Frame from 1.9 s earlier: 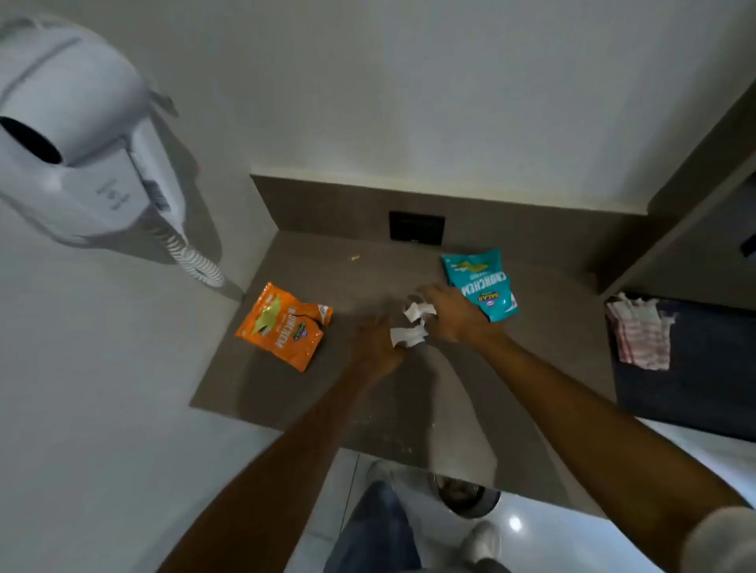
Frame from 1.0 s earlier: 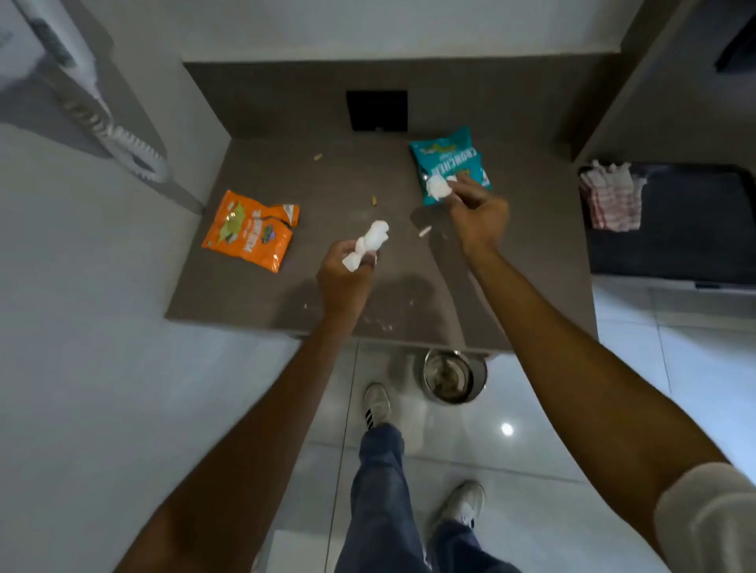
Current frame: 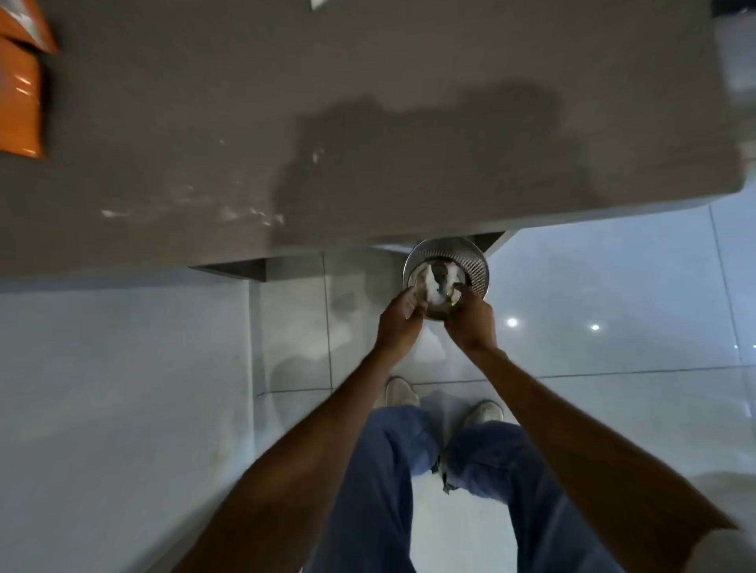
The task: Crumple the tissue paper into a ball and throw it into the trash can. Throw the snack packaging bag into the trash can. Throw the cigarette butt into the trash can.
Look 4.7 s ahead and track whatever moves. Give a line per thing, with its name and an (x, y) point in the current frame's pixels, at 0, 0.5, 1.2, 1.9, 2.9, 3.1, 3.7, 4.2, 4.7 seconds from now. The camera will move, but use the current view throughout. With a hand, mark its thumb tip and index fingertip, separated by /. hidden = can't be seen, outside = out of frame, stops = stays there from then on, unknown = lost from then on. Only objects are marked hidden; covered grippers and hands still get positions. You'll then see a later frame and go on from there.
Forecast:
orange snack bag: (19, 83) (19, 83) outside (313, 359) (435, 265) (432, 287) stops
teal snack bag: outside outside outside (428, 236) (448, 270) (457, 284) stops
left hand: (424, 304)/(421, 289) (160, 230)/(93, 151) outside (406, 385)/(379, 331) (440, 269)/(442, 273) (455, 306)/(437, 274) (144, 137)/(80, 73) outside/(27, 7) outside
right hand: (448, 310)/(453, 287) (319, 183)/(292, 72) outside (428, 338)/(450, 335) (448, 266)/(445, 267) (462, 304)/(472, 272) (341, 17)/outside outside outside

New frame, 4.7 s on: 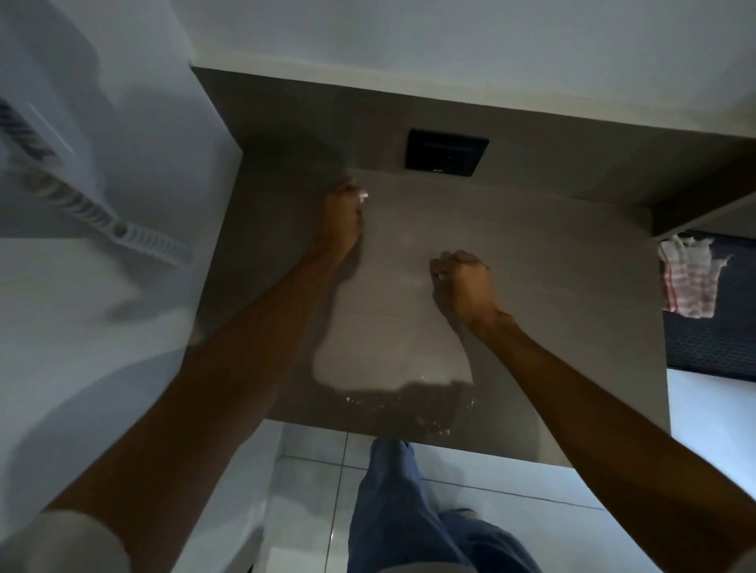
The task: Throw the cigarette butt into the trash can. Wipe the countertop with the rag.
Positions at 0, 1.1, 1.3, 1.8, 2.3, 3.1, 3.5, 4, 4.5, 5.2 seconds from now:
red and white checked rag: (691, 278) (691, 278) (691, 278) (691, 278) (697, 272) (633, 346) (616, 400) (616, 400) (616, 400) (520, 321)
round metal trash can: (483, 432) (483, 432) (483, 432) (483, 432) (483, 432) (483, 432) (483, 432) (472, 413) (471, 456) (413, 470)
left hand: (354, 202)/(360, 199) (483, 456)/(479, 453) (471, 422)/(466, 419) (516, 515)/(519, 493) (622, 357)/(600, 306) (619, 396)/(601, 347) (517, 506)/(511, 465) (459, 431)/(433, 421) (467, 488)/(459, 465) (399, 486)/(401, 471)
right hand: (446, 287)/(441, 283) (501, 450)/(507, 446) (485, 416)/(488, 416) (557, 525)/(542, 504) (713, 321)/(732, 299) (656, 403)/(671, 361) (590, 467)/(600, 430) (487, 438)/(505, 430) (527, 492)/(523, 465) (512, 340)/(544, 318)

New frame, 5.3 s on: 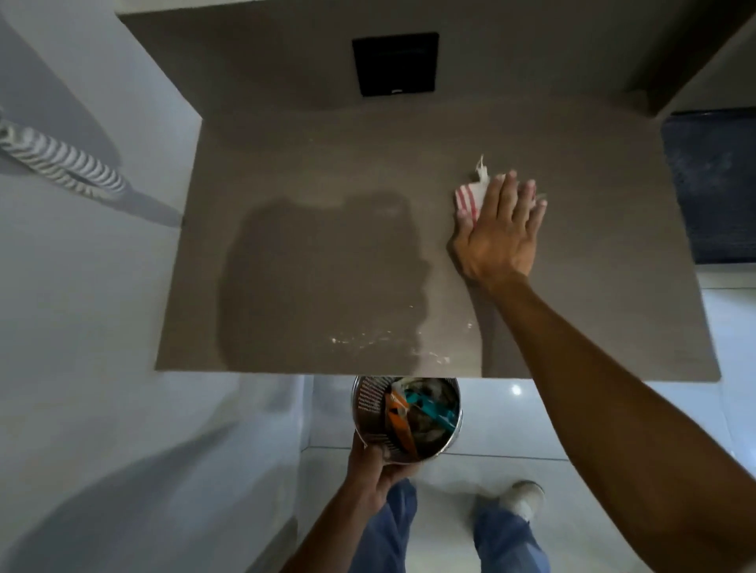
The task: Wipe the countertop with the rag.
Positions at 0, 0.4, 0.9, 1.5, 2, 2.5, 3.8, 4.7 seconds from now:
red and white checked rag: (486, 202) (296, 148) (456, 269) (333, 315) (386, 451) (606, 298) (622, 301) (720, 149)
round metal trash can: (406, 417) (343, 411) (339, 424) (343, 424) (395, 452) (517, 447) (555, 409) hidden
left hand: (395, 430)/(395, 417) (330, 418)/(325, 399) (337, 458)/(333, 431) (340, 470)/(328, 438) (391, 510)/(373, 460) (502, 489)/(490, 460) (552, 480)/(546, 443) (748, 166)/(720, 141)
right hand: (467, 212)/(501, 187) (279, 156)/(295, 125) (442, 285)/(434, 244) (291, 376)/(329, 289) (412, 464)/(382, 435) (651, 318)/(645, 321) (600, 437)/(613, 410) (753, 156)/(743, 140)

